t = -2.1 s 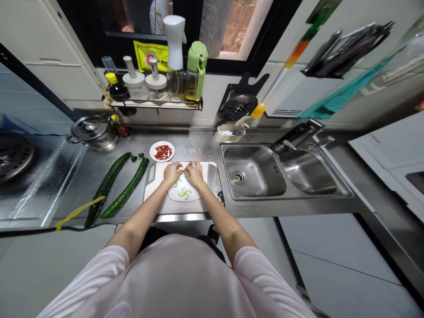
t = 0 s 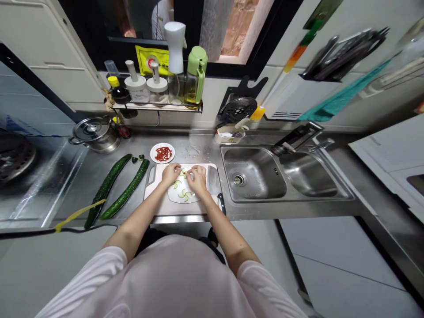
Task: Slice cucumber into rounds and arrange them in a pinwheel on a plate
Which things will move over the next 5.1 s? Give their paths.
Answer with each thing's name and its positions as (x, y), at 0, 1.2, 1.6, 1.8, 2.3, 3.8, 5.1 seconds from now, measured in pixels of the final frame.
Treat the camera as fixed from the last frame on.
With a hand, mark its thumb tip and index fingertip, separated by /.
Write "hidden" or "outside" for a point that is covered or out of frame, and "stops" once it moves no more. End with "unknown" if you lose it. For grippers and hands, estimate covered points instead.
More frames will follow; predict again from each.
small red chili slice: hidden hidden hidden (169, 151) (177, 154) (181, 167) hidden
left hand: (180, 170)/(181, 167) (165, 155)/(167, 155) (169, 150)/(166, 150) (170, 149)/(167, 148) (180, 158)/(177, 153) (181, 170)/(181, 166) (192, 185)/(196, 183)
right hand: (188, 174)/(187, 173) (200, 188)/(198, 189) (199, 187)/(197, 188) (198, 187)/(197, 188) (196, 171)/(194, 172) (198, 173)/(197, 175) (198, 182)/(197, 183)

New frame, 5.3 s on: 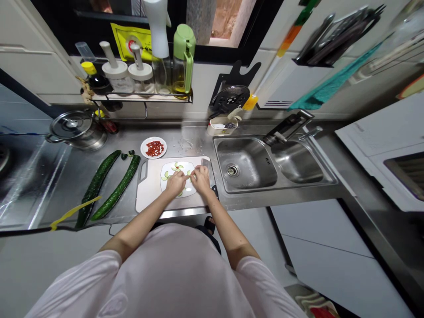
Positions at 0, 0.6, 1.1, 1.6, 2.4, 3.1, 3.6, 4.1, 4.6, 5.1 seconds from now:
small red chili slice: hidden hidden hidden hidden hidden hidden hidden (159, 147) (166, 156) (177, 170)
left hand: (185, 180)/(190, 177) (184, 179)/(188, 176) (185, 180)/(189, 177) (184, 179)/(189, 176) (168, 160)/(169, 157) (154, 145)/(154, 144) (154, 145)/(155, 145) (161, 146)/(160, 147) (166, 156)/(166, 155) (177, 172)/(177, 171)
right hand: (192, 175)/(191, 176) (192, 175)/(192, 175) (192, 175)/(192, 175) (193, 175)/(192, 175) (191, 183)/(190, 183) (192, 185)/(192, 185) (192, 185)/(191, 185) (189, 184)/(188, 184) (188, 180)/(187, 181) (182, 171)/(181, 170)

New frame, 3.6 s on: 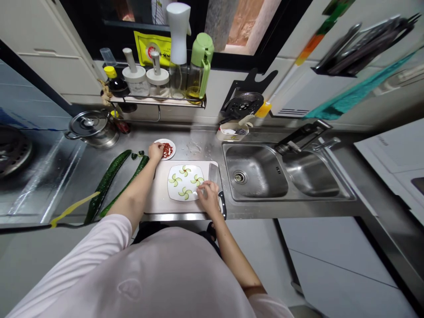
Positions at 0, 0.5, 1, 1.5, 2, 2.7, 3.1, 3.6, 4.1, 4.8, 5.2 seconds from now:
small red chili slice: hidden (169, 150) (176, 159) (186, 174) (186, 180) (185, 186) (185, 191) stops
left hand: (163, 147)/(164, 147) (171, 149)/(170, 149) (176, 160)/(176, 158) (186, 176)/(185, 174) (185, 183)/(186, 181) (181, 186)/(181, 178) (181, 190)/(182, 186) stops
right hand: (200, 189)/(199, 190) (197, 188)/(195, 188) (196, 185)/(195, 185) (191, 176)/(190, 174) (189, 181)/(187, 181) (188, 186)/(187, 186) (187, 191)/(187, 192) (186, 192)/(186, 194) (187, 192)/(187, 193) (187, 191)/(188, 192) (190, 190)/(190, 190)

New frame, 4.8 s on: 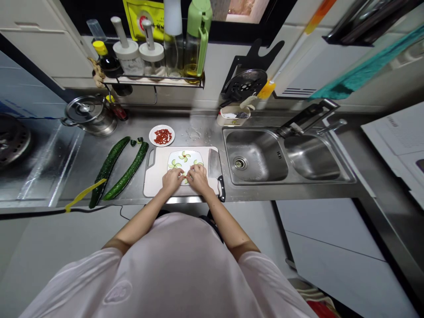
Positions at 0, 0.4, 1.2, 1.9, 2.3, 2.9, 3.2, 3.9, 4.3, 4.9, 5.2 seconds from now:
small red chili slice: hidden hidden hidden hidden hidden hidden (164, 134) (174, 147) (178, 151) (176, 154) (177, 155)
left hand: (183, 176)/(183, 173) (182, 175)/(183, 173) (166, 146)/(167, 144) (166, 138)/(168, 138) (166, 138)/(167, 138) (165, 134)/(166, 135) (166, 134)/(167, 135) (173, 148)/(174, 149) (175, 152)/(177, 154) (174, 155)/(176, 157) (175, 157)/(177, 158)
right hand: (188, 176)/(188, 177) (190, 175)/(190, 175) (195, 175)/(194, 176) (196, 174)/(195, 175) (197, 174)/(196, 175) (196, 173)/(195, 174) (194, 171)/(192, 172) (184, 152)/(182, 153) (181, 152)/(180, 152) (179, 156)/(178, 156) (179, 156)/(178, 158)

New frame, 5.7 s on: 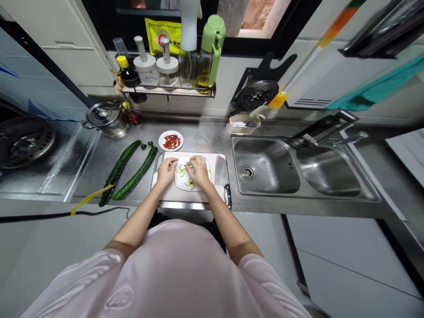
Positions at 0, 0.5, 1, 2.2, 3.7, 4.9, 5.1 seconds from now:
left hand: (175, 163)/(178, 161) (176, 169)/(177, 164) (179, 169)/(178, 162) (180, 170)/(178, 162) (179, 170)/(177, 163) (173, 173)/(171, 167) (174, 174)/(172, 168)

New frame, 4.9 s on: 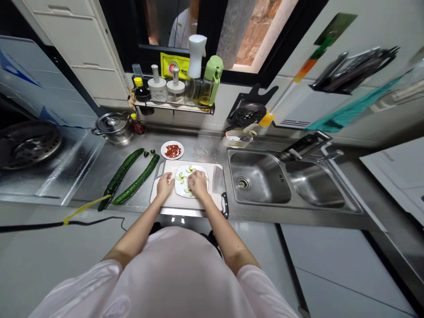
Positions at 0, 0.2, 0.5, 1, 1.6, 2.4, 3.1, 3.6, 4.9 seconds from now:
left hand: (173, 180)/(172, 174) (174, 181)/(172, 175) (174, 182)/(173, 177) (175, 182)/(177, 177) (177, 182)/(182, 178) (168, 179)/(168, 173) (177, 190)/(174, 184) (180, 191)/(177, 185) (182, 194)/(177, 187)
right hand: (189, 179)/(188, 179) (185, 178)/(184, 178) (183, 177)/(182, 178) (182, 177)/(182, 177) (184, 177)/(183, 177) (200, 172)/(198, 170) (203, 195)/(208, 190) (203, 193)/(207, 190) (206, 191)/(208, 186)

